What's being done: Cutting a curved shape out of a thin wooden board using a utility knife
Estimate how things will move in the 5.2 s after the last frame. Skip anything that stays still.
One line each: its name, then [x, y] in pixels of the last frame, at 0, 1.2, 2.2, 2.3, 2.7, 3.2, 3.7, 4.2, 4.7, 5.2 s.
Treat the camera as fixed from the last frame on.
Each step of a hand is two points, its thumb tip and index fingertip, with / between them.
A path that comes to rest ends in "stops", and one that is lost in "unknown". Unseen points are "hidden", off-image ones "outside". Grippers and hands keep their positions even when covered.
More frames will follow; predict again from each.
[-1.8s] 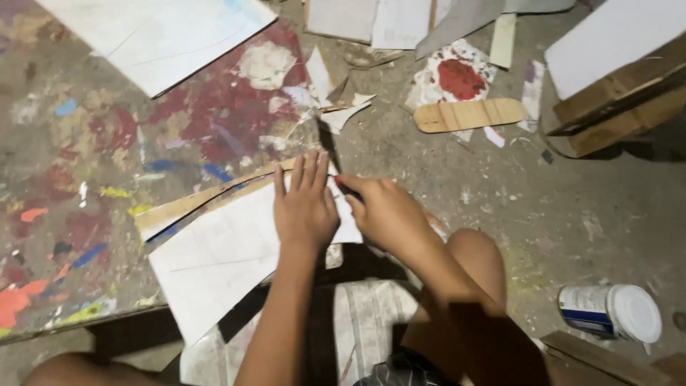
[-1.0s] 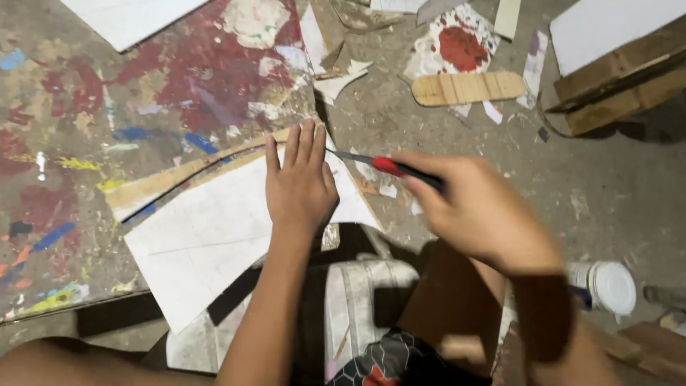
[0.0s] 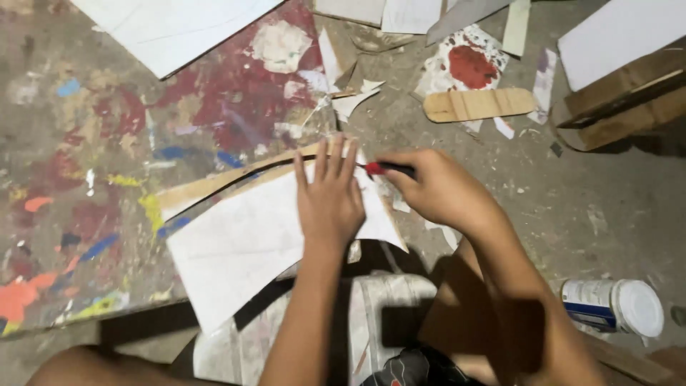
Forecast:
white-faced thin wooden board with curved cut: [266, 225] [284, 211] [286, 213] [287, 212] [264, 220] [275, 239] [282, 242] [279, 235] stops
long-bladed knife with red and black handle: [374, 168] [389, 207] [428, 255] [431, 255] [451, 261] [477, 269] [477, 262] [483, 245] [485, 243] [489, 236]
left hand: [354, 181]/[355, 142] [355, 207]/[358, 176] [346, 196]/[344, 159] [347, 196]/[345, 160] [321, 178]/[308, 153] [317, 181]/[299, 155] [350, 186]/[345, 150] [357, 170]/[354, 135] stops
right hand: [388, 175]/[372, 159] [369, 243]/[389, 240] [441, 337]/[436, 312] unknown

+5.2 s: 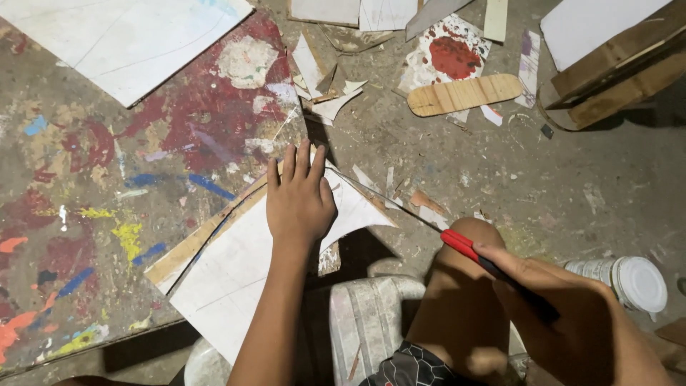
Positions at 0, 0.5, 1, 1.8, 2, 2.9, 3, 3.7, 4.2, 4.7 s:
white-faced thin wooden board with curved cut: [252, 255] [250, 250] [251, 248] [252, 246] [251, 245] [251, 244] [252, 240] [257, 242] [262, 249] [263, 247]
long-bladed knife with red and black handle: [451, 238] [462, 222] [466, 200] [447, 176] [413, 190] [363, 167] [339, 168] [368, 192] [335, 194] [370, 241]
left hand: [325, 179]/[321, 146] [326, 182]/[323, 150] [324, 180]/[323, 147] [325, 178]/[324, 147] [325, 178]/[324, 146] [324, 177]/[323, 146] [323, 175]/[323, 143] [332, 207]/[336, 182] [330, 211]/[333, 199] [327, 215]/[329, 203]
right hand: [501, 289]/[486, 256] [518, 268]/[497, 225] [529, 242]/[495, 202] [498, 195]/[459, 156] [441, 213]/[405, 186] [389, 175]/[371, 159] [345, 178]/[335, 162] [379, 218]/[369, 191] [331, 230]/[331, 198] [380, 297]/[370, 243]

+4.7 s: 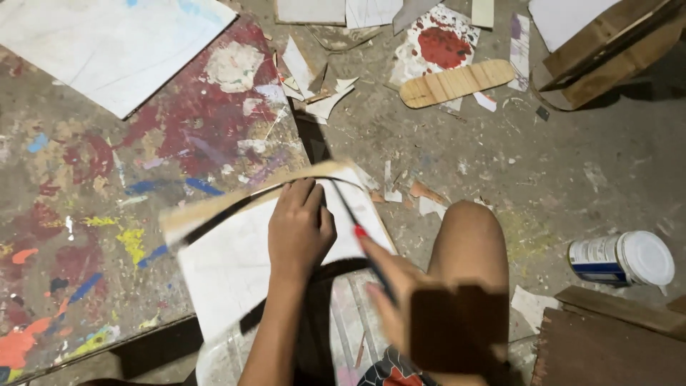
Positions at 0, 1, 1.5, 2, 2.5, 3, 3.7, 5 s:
white-faced thin wooden board with curved cut: [259, 247] [265, 241] [263, 245] [264, 250] [275, 236] [280, 235] [299, 236] [298, 234]
long-bladed knife with red and black handle: [360, 233] [365, 323] [443, 234] [463, 203] [439, 218] [417, 216] [419, 207] [428, 163]
left hand: [320, 211]/[321, 200] [279, 202]/[276, 178] [288, 211]/[258, 180] [263, 207]/[220, 194] [330, 268]/[304, 220] [330, 221]/[288, 191] [332, 168]/[301, 139] [332, 170]/[299, 142]
right hand: [373, 287]/[359, 234] [382, 340]/[379, 325] [470, 280]/[457, 245] [497, 250]/[489, 210] [473, 249]/[454, 223] [457, 249]/[437, 221] [457, 241]/[440, 214] [478, 190]/[449, 161]

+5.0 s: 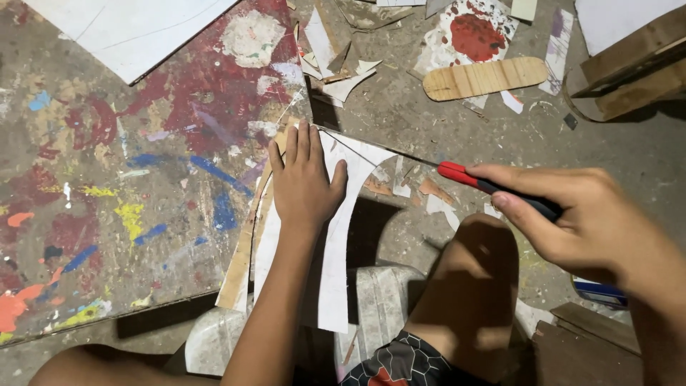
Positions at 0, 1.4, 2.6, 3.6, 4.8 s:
long-bladed knife with red and black handle: [449, 170] [456, 163] [425, 98] [335, 130] [335, 140]
left hand: [343, 160]/[312, 126] [342, 159]/[313, 126] [326, 155]/[315, 123] [329, 155]/[320, 121] [336, 169]/[332, 146]
right hand: [500, 208]/[473, 172] [514, 193]/[484, 162] [450, 107]/[423, 85] [338, 139]/[332, 133] [346, 162]/[332, 148]

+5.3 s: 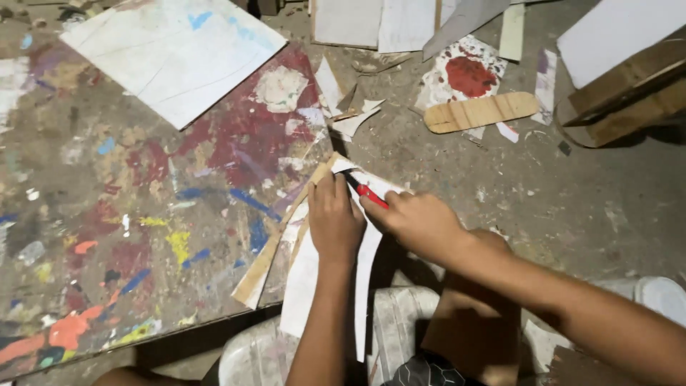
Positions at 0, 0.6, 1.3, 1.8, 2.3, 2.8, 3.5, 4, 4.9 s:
white-faced thin wooden board with curved cut: [318, 251] [325, 247] [328, 252] [324, 261] [330, 252] [332, 247] [335, 249] [326, 250] [315, 247]
long-bladed knife with red and black handle: [364, 191] [398, 214] [431, 277] [441, 297] [657, 296] [527, 280] [477, 275] [450, 258] [460, 263]
left hand: [347, 197]/[340, 175] [356, 197]/[351, 179] [340, 203]/[343, 183] [338, 204]/[339, 177] [410, 252]/[395, 202] [409, 236]/[382, 190] [394, 213]/[348, 176] [381, 217]/[353, 179] [362, 208]/[354, 178]
right hand: [388, 219]/[366, 204] [415, 246]/[403, 220] unknown

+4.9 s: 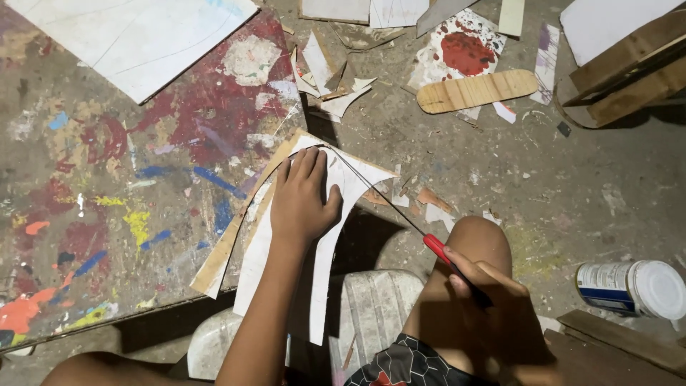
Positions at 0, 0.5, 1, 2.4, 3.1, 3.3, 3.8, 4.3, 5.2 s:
white-faced thin wooden board with curved cut: [283, 227] [284, 225] [286, 226] [284, 228] [269, 224] stops
long-bladed knife with red and black handle: [431, 242] [429, 231] [431, 235] [434, 237] [394, 239] [400, 244] [409, 256] stops
right hand: [455, 281]/[446, 253] [457, 273]/[445, 240] [452, 273]/[448, 242] [456, 270]/[446, 238] [405, 259]/[396, 231] [411, 266]/[402, 239] [415, 280]/[411, 251] [413, 285]/[410, 258] [415, 279]/[406, 254]

